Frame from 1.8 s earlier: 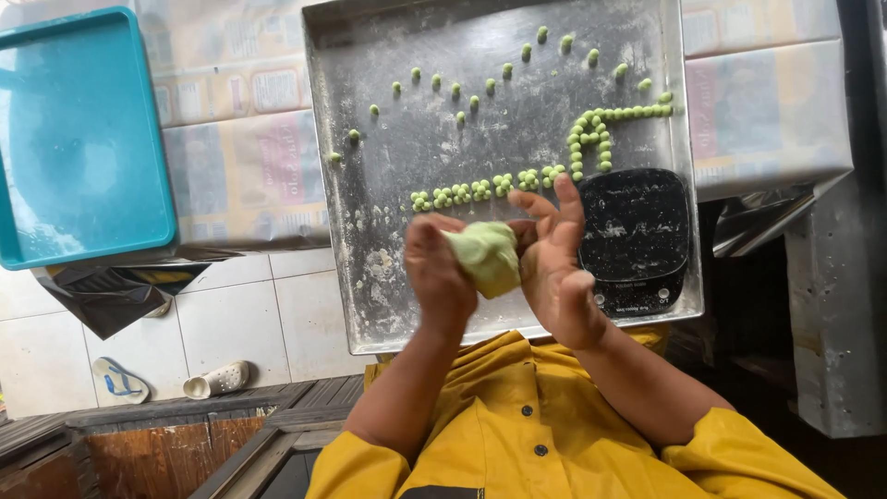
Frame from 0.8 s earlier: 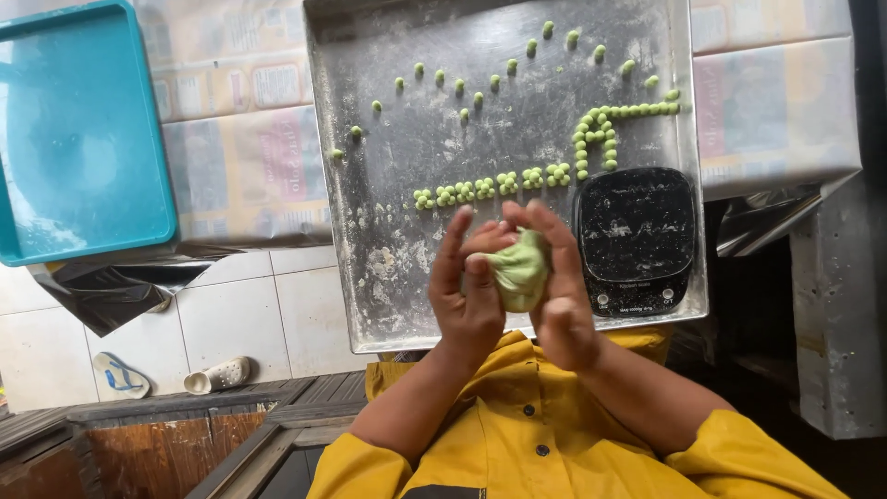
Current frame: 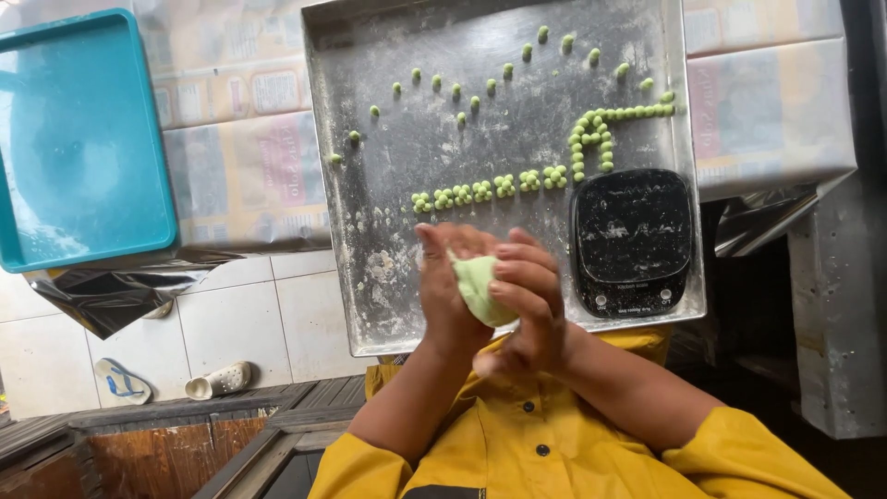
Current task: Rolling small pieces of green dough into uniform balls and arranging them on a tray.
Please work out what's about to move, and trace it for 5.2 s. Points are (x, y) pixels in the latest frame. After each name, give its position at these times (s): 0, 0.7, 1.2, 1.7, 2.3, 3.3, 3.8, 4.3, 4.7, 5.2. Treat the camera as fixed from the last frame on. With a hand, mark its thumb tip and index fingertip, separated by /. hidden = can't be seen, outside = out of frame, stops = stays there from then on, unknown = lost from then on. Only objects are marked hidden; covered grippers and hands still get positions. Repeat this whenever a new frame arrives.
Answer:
large green dough lump: (482, 288) (486, 287) (502, 308) (511, 281) (515, 262) (513, 285) (510, 245) (493, 239) (516, 272) (520, 242)
left hand: (415, 234)/(463, 258) (404, 247)/(457, 263) (429, 292)/(436, 193) (475, 225)/(481, 189) (531, 256)/(519, 237) (443, 261)/(508, 173) (506, 265)/(497, 218) (485, 243)/(478, 213) (537, 311)/(499, 202) (445, 246)/(479, 168)
right hand: (491, 374)/(501, 286) (564, 304)/(542, 262) (527, 309)/(528, 238) (614, 238)/(625, 164) (549, 268)/(545, 199) (543, 309)/(539, 214) (550, 237)/(543, 164) (530, 222)/(527, 202) (583, 292)/(552, 147) (540, 249)/(541, 227)

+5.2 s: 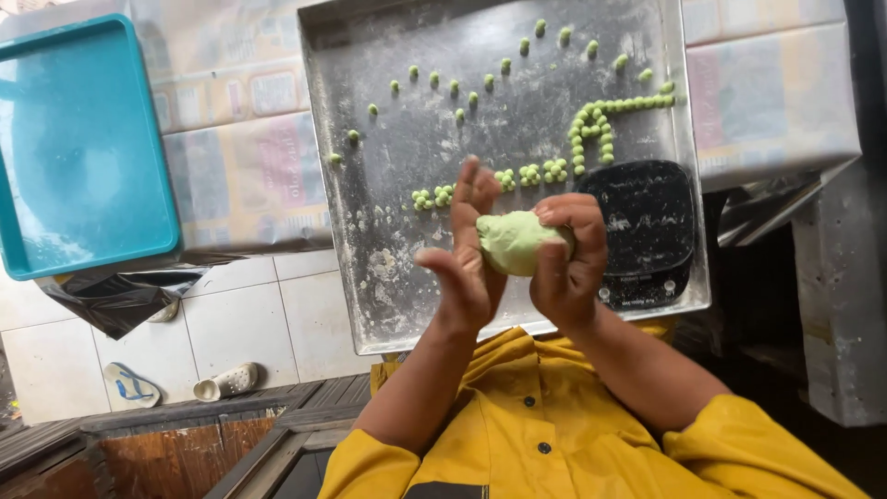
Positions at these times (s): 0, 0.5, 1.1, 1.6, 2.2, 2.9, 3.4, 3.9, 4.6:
large green dough lump: (520, 243) (515, 281) (514, 255) (537, 257) (532, 278) (540, 279) (537, 266) stops
left hand: (445, 248)/(478, 170) (467, 245)/(532, 173) (502, 253)/(504, 208) (430, 252)/(461, 223) (537, 315)/(530, 251) (548, 296)/(554, 258) (560, 307)/(534, 233) (548, 288)/(547, 237) (556, 283)/(557, 258)
right hand: (540, 249)/(541, 228) (544, 326)/(507, 204) (565, 244)/(544, 148) (525, 286)/(527, 233) (535, 303)/(538, 254) (539, 496)/(507, 470) (544, 294)/(542, 258) (550, 283)/(539, 263) (571, 281)/(566, 260)

